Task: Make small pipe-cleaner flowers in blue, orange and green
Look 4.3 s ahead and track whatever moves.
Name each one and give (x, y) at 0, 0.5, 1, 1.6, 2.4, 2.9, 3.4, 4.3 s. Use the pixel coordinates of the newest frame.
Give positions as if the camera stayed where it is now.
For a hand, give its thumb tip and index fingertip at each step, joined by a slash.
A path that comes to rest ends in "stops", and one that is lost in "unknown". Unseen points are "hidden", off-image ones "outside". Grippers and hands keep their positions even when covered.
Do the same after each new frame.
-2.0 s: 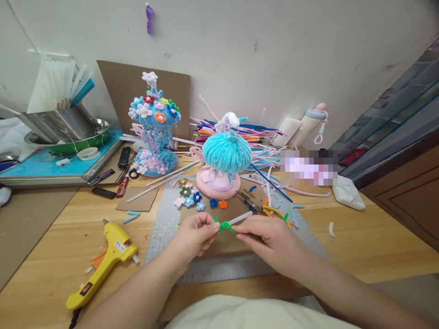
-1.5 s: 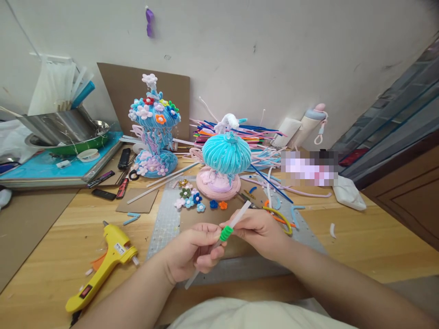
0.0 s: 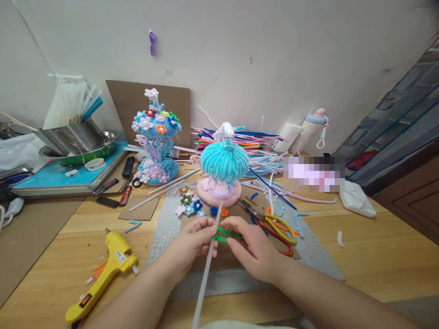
right hand: (229, 241)/(220, 232) (223, 242)/(215, 234) (221, 237)/(224, 244) (222, 241)/(222, 245) (221, 241)/(221, 245) (222, 235)/(224, 248) (227, 236)/(227, 236) (226, 240)/(226, 243)

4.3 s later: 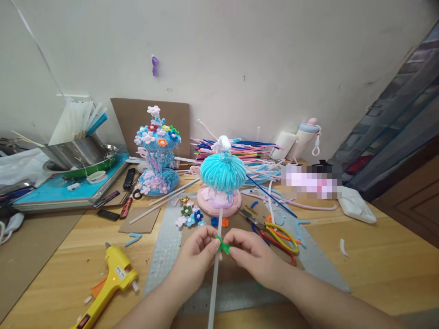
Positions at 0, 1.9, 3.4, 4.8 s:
green pipe cleaner (flower piece): (223, 245) (241, 229) (228, 231) (230, 237)
translucent white glue stick: (215, 270) hidden (157, 223) (157, 223)
right hand: (227, 251)/(228, 254) (237, 239)/(229, 228) (244, 227)/(247, 238) (236, 232)/(235, 233)

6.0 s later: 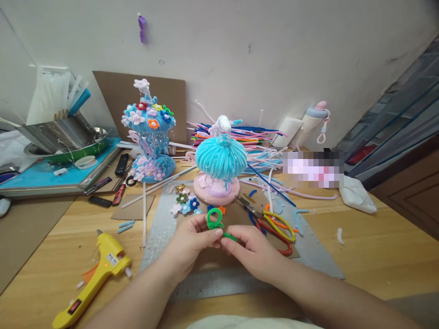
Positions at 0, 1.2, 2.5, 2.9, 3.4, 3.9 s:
green pipe cleaner (flower piece): (216, 222) (223, 234) (223, 232) (221, 240) (219, 237) (219, 231)
left hand: (226, 231)/(222, 226) (229, 240)/(225, 240) (230, 236)/(225, 241) (230, 247)/(228, 251) (225, 241)/(221, 242) (228, 236)/(222, 238)
right hand: (222, 238)/(230, 252) (239, 219)/(234, 224) (259, 219)/(267, 202) (224, 249)/(214, 234) (228, 244)/(227, 247) (230, 238)/(226, 241)

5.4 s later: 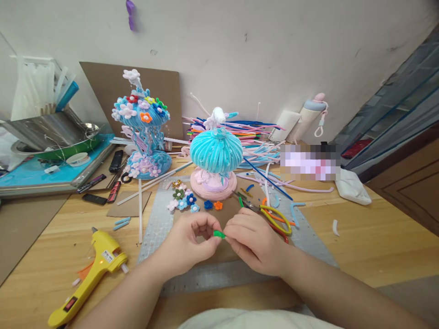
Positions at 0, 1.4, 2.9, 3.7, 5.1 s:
green pipe cleaner (flower piece): (219, 234) (218, 237) (225, 238) (220, 237) (231, 231)
scissors with red and yellow handles: (270, 217) (270, 217) (270, 217) (270, 217) (286, 281)
left hand: (219, 239)/(220, 237) (227, 240)/(222, 246) (224, 239)/(225, 251) (225, 240)/(226, 251) (235, 233)/(235, 243)
right hand: (231, 239)/(226, 245) (230, 246)/(235, 255) (231, 244)/(238, 254) (227, 242)/(236, 249) (275, 292)/(282, 293)

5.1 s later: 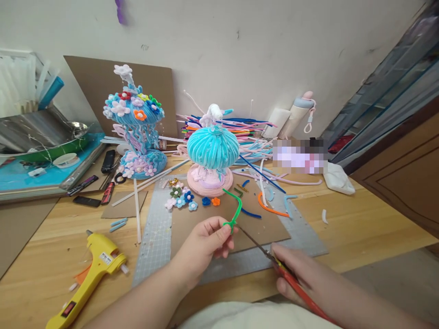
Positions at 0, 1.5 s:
green pipe cleaner (flower piece): (230, 224) (252, 207)
scissors with red and yellow handles: (283, 268) (296, 249)
left hand: (234, 226)/(234, 236) (263, 212)/(257, 221)
right hand: (273, 279)/(279, 279) (271, 226)/(286, 263)

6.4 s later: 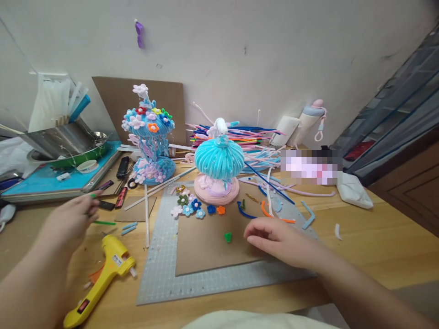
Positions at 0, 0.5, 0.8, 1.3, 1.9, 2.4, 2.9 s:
green pipe cleaner (flower piece): (228, 238) (223, 236) (219, 216) (222, 221) (224, 231) stops
right hand: (250, 238)/(248, 243) (228, 237)/(229, 239) (220, 221)/(222, 219) (225, 224)/(221, 220) (225, 228)/(220, 226) (226, 228)/(224, 229) (232, 230)/(226, 230)

